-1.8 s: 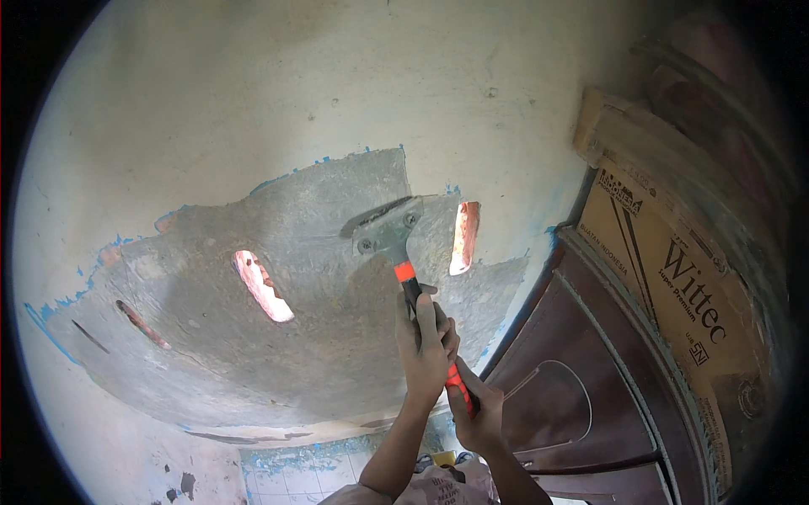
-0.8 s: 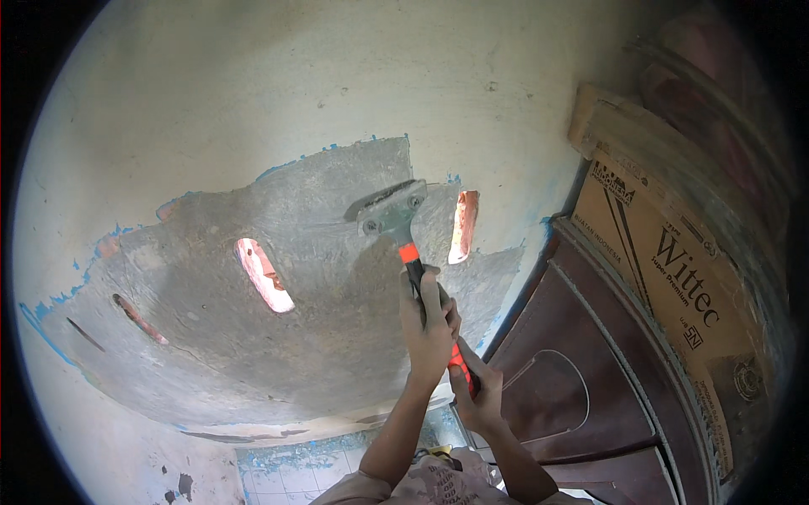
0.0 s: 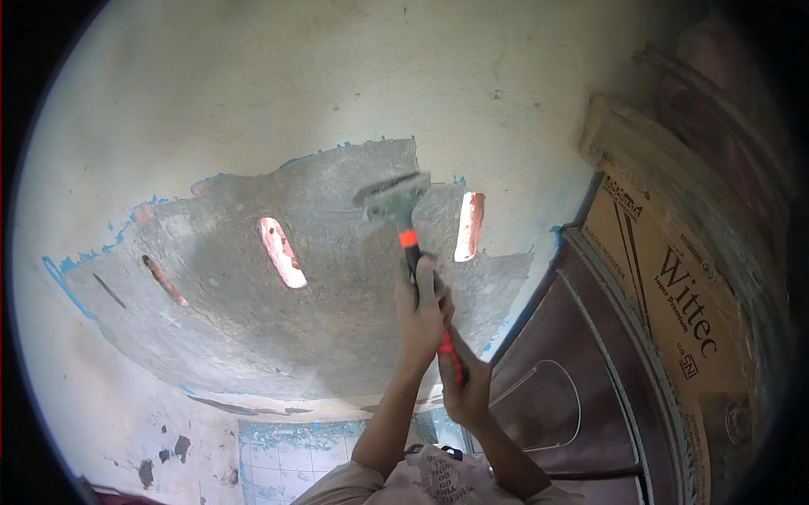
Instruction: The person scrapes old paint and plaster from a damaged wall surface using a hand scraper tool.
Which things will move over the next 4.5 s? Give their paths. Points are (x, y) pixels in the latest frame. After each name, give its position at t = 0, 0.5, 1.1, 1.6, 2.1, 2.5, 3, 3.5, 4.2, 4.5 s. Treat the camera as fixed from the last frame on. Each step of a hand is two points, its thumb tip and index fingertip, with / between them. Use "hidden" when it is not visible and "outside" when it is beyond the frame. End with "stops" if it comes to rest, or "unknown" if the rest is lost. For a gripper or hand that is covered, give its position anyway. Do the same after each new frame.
hand scraper with orange and black handle: (413, 259) (411, 247) (408, 242) (410, 262) (415, 236) (419, 252) (416, 263) (421, 249) (419, 240) (420, 238)
left hand: (425, 257)/(436, 268) (421, 246)/(432, 250) (425, 245)/(432, 249) (419, 260)/(434, 268) (427, 236)/(433, 257) (425, 250)/(430, 263) (426, 255)/(438, 257) (431, 248)/(440, 255) (429, 239)/(438, 250) (427, 238)/(439, 248)

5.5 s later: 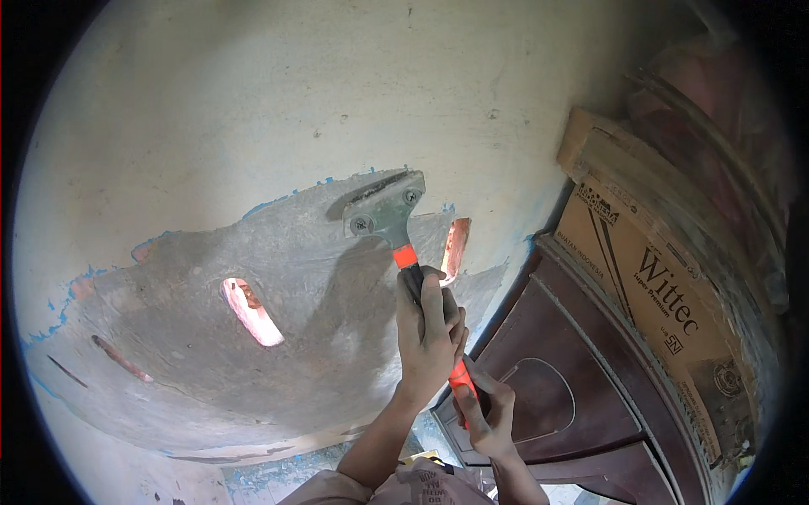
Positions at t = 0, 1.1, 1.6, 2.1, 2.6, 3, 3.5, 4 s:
hand scraper with orange and black handle: (413, 280) (414, 296) (415, 334) (420, 343) (403, 308) (405, 301) (415, 288) (422, 301)
left hand: (432, 278)/(441, 285) (433, 289)/(440, 303) (424, 330)/(428, 337) (409, 339)/(440, 326) (411, 304)/(423, 297) (411, 293)/(426, 299) (421, 279)/(430, 304) (427, 288)/(437, 312)
right hand: (459, 386)/(453, 356) (460, 394)/(450, 369) (439, 405)/(438, 381) (446, 420)/(447, 387) (440, 398)/(438, 362) (441, 390)/(441, 352) (447, 381)/(450, 348) (452, 386)/(456, 357)

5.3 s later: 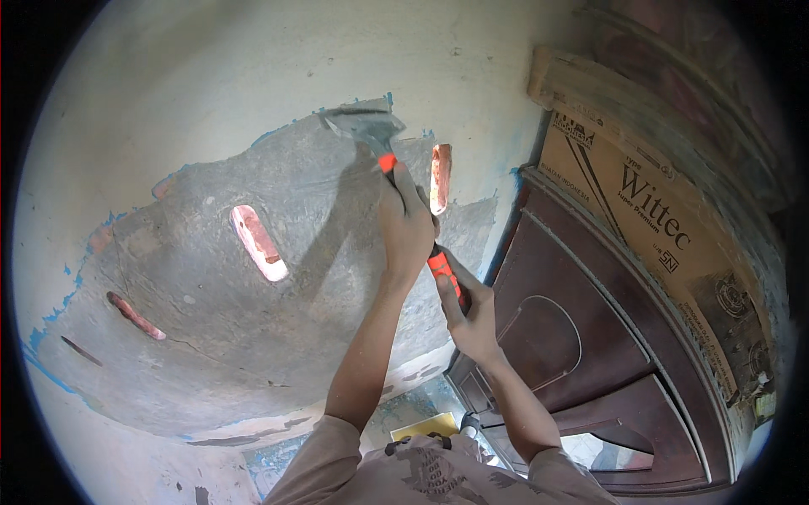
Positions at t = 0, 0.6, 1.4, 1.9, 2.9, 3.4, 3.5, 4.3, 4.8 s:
hand scraper with orange and black handle: (398, 186) (408, 202) (408, 205) (402, 216) (389, 233) (384, 213) (388, 214) (397, 222) (396, 208)
left hand: (399, 172)/(415, 197) (410, 188)/(420, 210) (411, 189)/(422, 214) (404, 197)/(418, 227) (400, 227)/(402, 215) (398, 214)/(397, 200) (400, 212)/(399, 198) (408, 221)/(414, 214) (410, 212)/(414, 205)
right hand: (440, 281)/(442, 254) (443, 289)/(446, 265) (443, 293)/(447, 268) (441, 299)/(442, 270) (436, 323)/(430, 292) (437, 313)/(432, 277) (439, 314)/(433, 278) (444, 312)/(440, 280) (446, 305)/(441, 275)

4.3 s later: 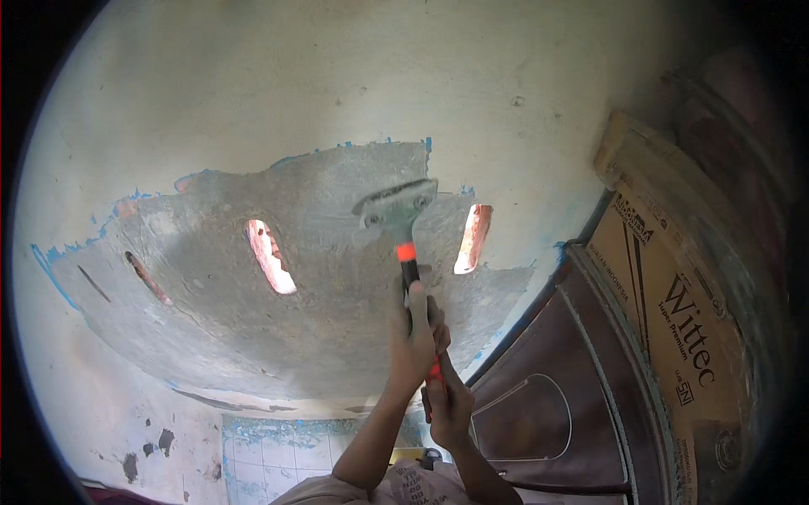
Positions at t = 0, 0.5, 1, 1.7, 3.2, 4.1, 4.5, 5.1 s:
left hand: (418, 281)/(430, 271) (422, 273)/(432, 263) (421, 281)/(432, 275) (420, 272)/(431, 263) (419, 278)/(432, 269) (420, 264)/(433, 256) (421, 265)/(433, 260) (427, 279)/(436, 282)

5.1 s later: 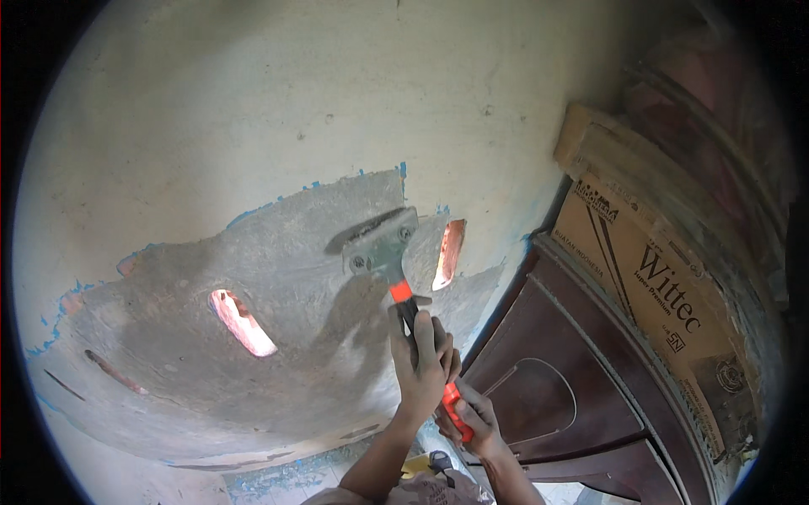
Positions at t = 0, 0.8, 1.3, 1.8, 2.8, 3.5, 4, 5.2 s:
hand scraper with orange and black handle: (410, 313) (411, 297) (409, 282) (414, 285) (412, 279) (415, 292) (415, 275) (413, 278)
left hand: (421, 309)/(428, 308) (428, 298)/(431, 304) (431, 281)/(436, 290) (437, 285)/(438, 292) (436, 282)/(436, 289) (438, 289)/(441, 299) (438, 277)/(438, 285) (441, 275)/(441, 294)
right hand: (458, 400)/(435, 373) (464, 391)/(441, 365) (462, 387)/(438, 357) (470, 389)/(445, 356) (475, 385)/(447, 355) (473, 394)/(449, 363) (479, 385)/(449, 356) (473, 387)/(446, 356)

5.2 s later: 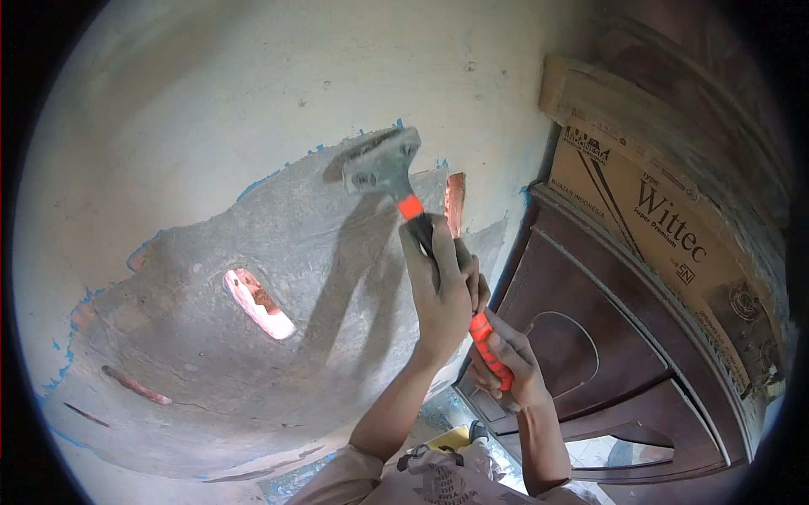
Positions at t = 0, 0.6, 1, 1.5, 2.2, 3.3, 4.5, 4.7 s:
hand scraper with orange and black handle: (422, 232) (421, 230) (421, 283) (419, 278) (421, 271) (425, 272) (427, 274) (415, 257)
left hand: (448, 222)/(451, 243) (448, 231)/(448, 241) (428, 279)/(439, 276) (422, 274)/(439, 268) (426, 264)/(442, 265) (430, 263)/(446, 265) (433, 259)/(446, 265) (421, 253)/(436, 258)
right hand: (497, 332)/(464, 310) (495, 333)/(463, 320) (459, 367)/(457, 338) (464, 359)/(463, 329) (471, 352)/(467, 323) (479, 350)/(475, 319) (482, 349)/(478, 318) (478, 345)/(472, 314)

